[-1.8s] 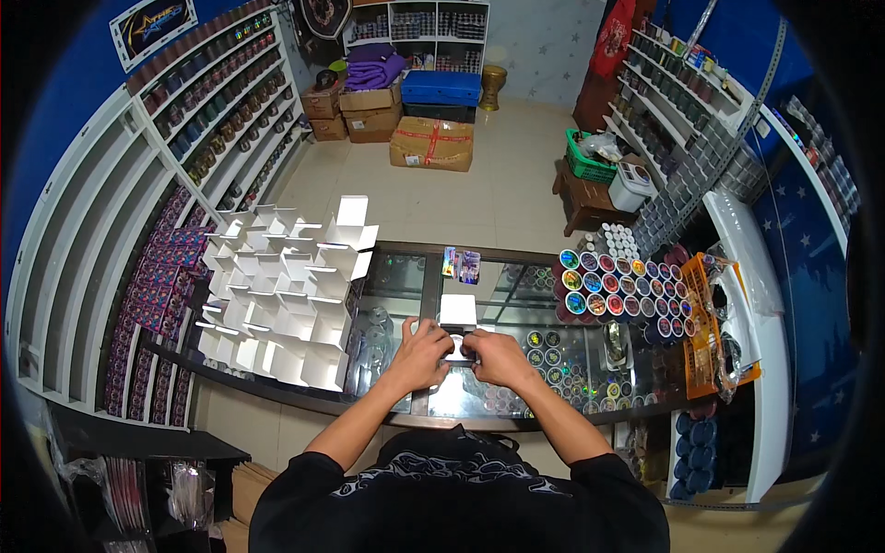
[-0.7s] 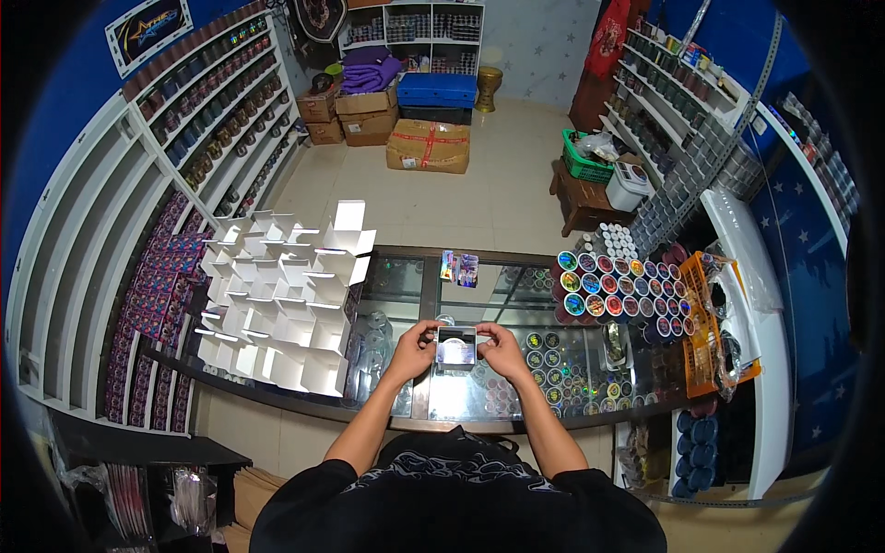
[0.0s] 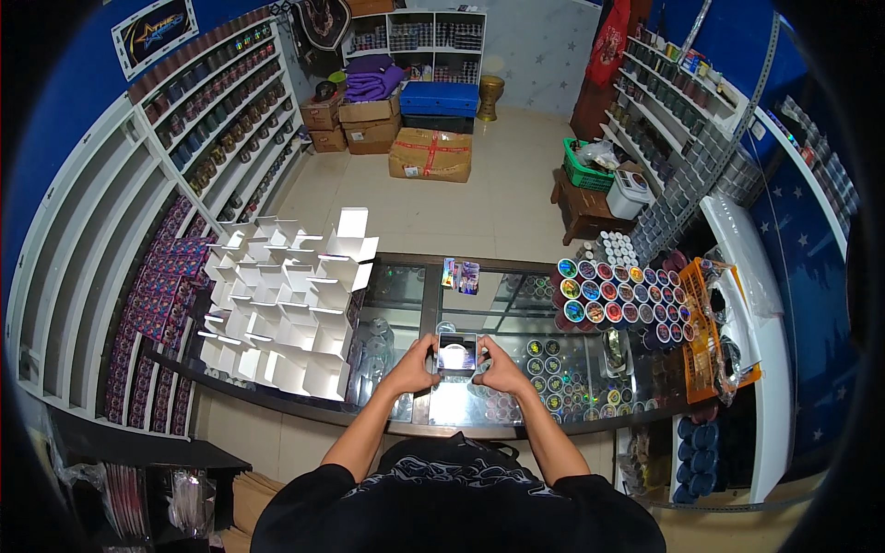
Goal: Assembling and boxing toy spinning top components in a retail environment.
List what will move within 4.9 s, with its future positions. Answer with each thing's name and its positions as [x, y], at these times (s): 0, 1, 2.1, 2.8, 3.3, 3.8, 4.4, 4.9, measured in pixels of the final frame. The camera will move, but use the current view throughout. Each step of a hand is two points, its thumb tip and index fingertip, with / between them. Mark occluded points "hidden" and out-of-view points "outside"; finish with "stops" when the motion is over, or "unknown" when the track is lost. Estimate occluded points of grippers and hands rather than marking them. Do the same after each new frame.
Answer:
left hand: [438, 373]/[435, 350] [443, 378]/[440, 349] [443, 374]/[452, 363] [444, 375]/[451, 361] [416, 361]/[415, 348] [402, 360]/[403, 352] [422, 356]/[422, 349] [519, 362]/[520, 357]
right hand: [473, 376]/[479, 355] [468, 378]/[477, 353] [481, 374]/[471, 362] [477, 375]/[467, 362] [502, 361]/[500, 351] [507, 356]/[507, 352] [568, 346]/[568, 343] [742, 269]/[740, 264]

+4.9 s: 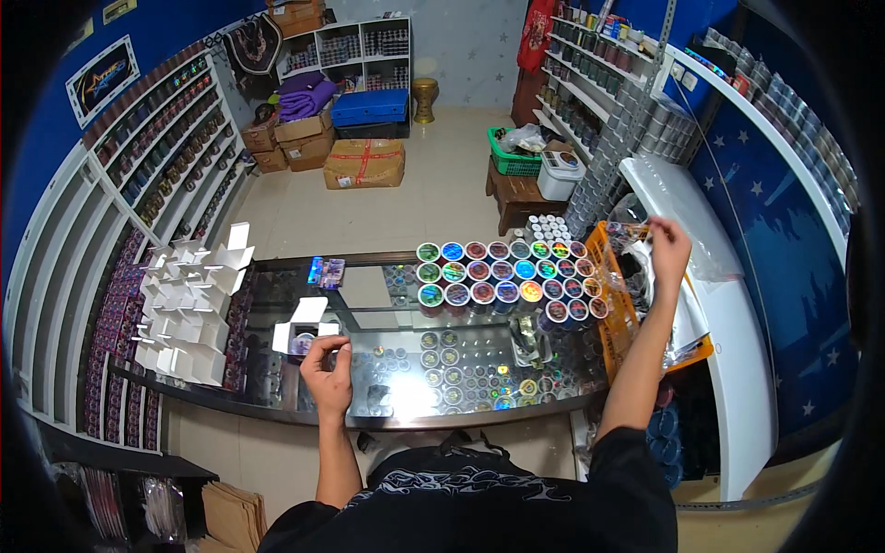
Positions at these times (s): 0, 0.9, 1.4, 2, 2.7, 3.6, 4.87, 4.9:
round orange and black keychain: hidden hidden [643, 198] [514, 288] [341, 352] [351, 336] [293, 338] [293, 338]
left hand: [345, 347]/[345, 342] [348, 364]/[348, 361] [354, 369]/[353, 364] [404, 341]/[403, 334] [329, 346]/[334, 341] [337, 345]/[339, 334] [284, 330]/[290, 314] [284, 331]/[290, 313]
right hand: [654, 225]/[650, 220] [632, 229]/[633, 221] [639, 193]/[646, 201] [528, 279]/[518, 281] [365, 360]/[364, 345] [366, 342]/[369, 340] [295, 330]/[298, 326] [296, 330]/[299, 325]

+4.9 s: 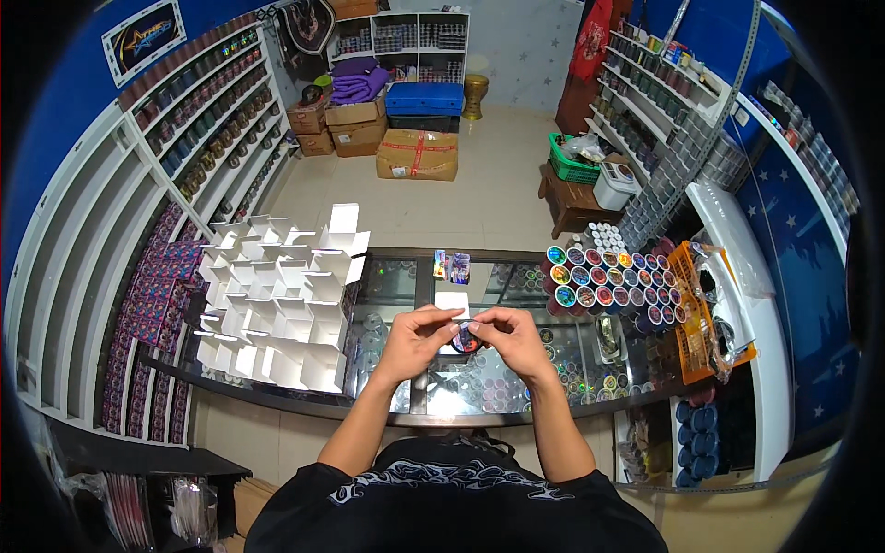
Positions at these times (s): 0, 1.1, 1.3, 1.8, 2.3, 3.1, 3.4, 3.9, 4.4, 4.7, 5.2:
round orange and black keychain: [465, 337] [469, 318] [473, 314] [480, 311] [483, 306] [483, 288] [485, 286] [490, 286] [491, 277] [492, 271] [468, 283]
left hand: [454, 330]/[462, 311] [444, 321]/[448, 318] [445, 320]/[449, 315] [435, 309]/[438, 303] [453, 286]/[454, 278] [473, 234]/[474, 227] [479, 230]/[480, 222] [477, 230]/[478, 222] [493, 294]/[508, 274] [472, 310]/[490, 284] [447, 287]/[451, 281]
right hand: [471, 329]/[469, 324] [488, 320]/[484, 315] [492, 317]/[489, 314] [497, 311]/[492, 300] [491, 318]/[488, 307] [489, 310]/[483, 307] [492, 309]/[486, 306] [499, 306]/[493, 302] [492, 297]/[486, 293] [499, 293]/[493, 287] [480, 304]/[471, 296]

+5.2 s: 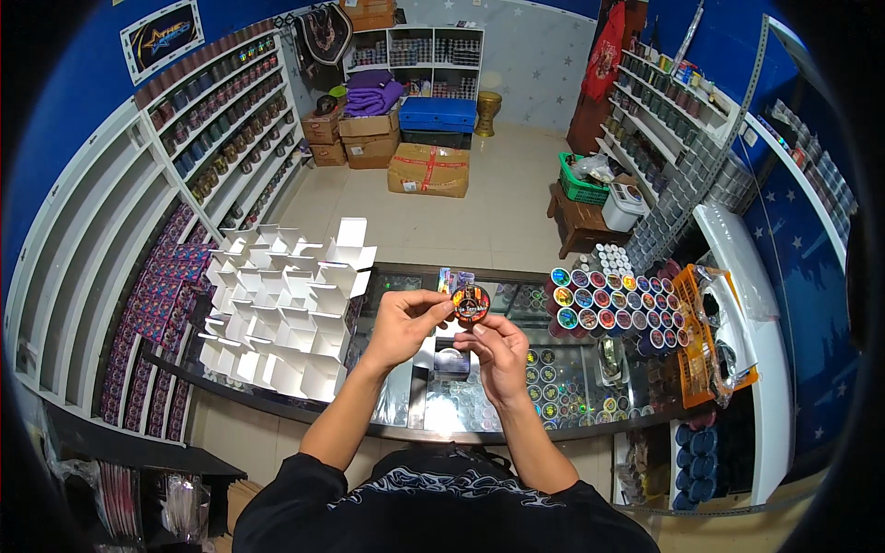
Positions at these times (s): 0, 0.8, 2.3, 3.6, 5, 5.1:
round orange and black keychain: [470, 303] [464, 310] [452, 353] [450, 359] stops
left hand: [450, 306]/[453, 300] [450, 315]/[453, 296] [443, 355]/[443, 342] [442, 357]/[444, 347] [429, 350]/[437, 334] [429, 350]/[436, 339]
right hand: [481, 325]/[472, 316] [476, 321]/[481, 301] [460, 353]/[465, 344] [460, 357]/[458, 351] [480, 359]/[470, 334] [480, 358]/[471, 339]

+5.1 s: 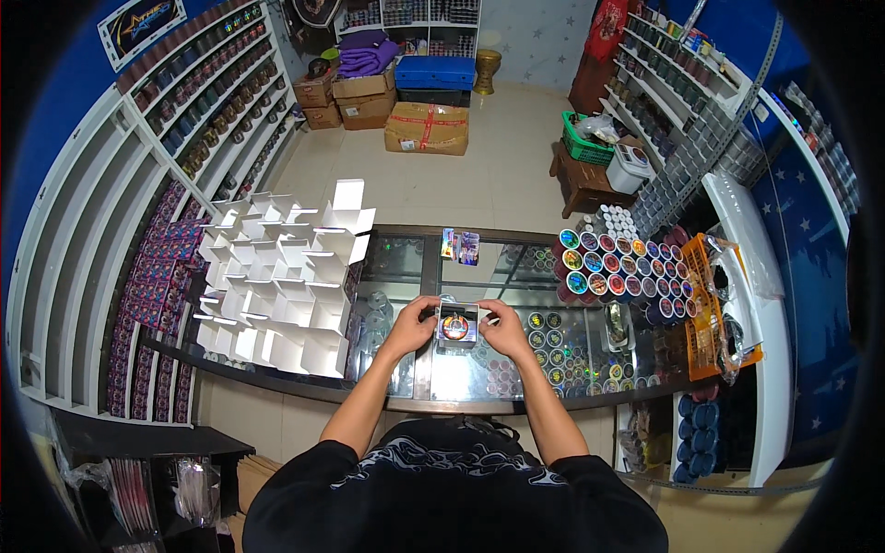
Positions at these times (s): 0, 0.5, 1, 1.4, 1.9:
small printed box with white flaps: [458, 325] [457, 331] [458, 328] [467, 312] [482, 327]
round orange and black keychain: [455, 326] [455, 331] [455, 329] [464, 316] [476, 332]
left hand: [433, 315]/[440, 304] [433, 342]/[434, 324] [442, 351]/[435, 326] [446, 342]/[435, 313] [443, 353]/[444, 323]
right hand: [486, 323]/[477, 303] [477, 348]/[483, 332] [467, 354]/[481, 329] [482, 343]/[496, 315] [503, 355]/[519, 328]

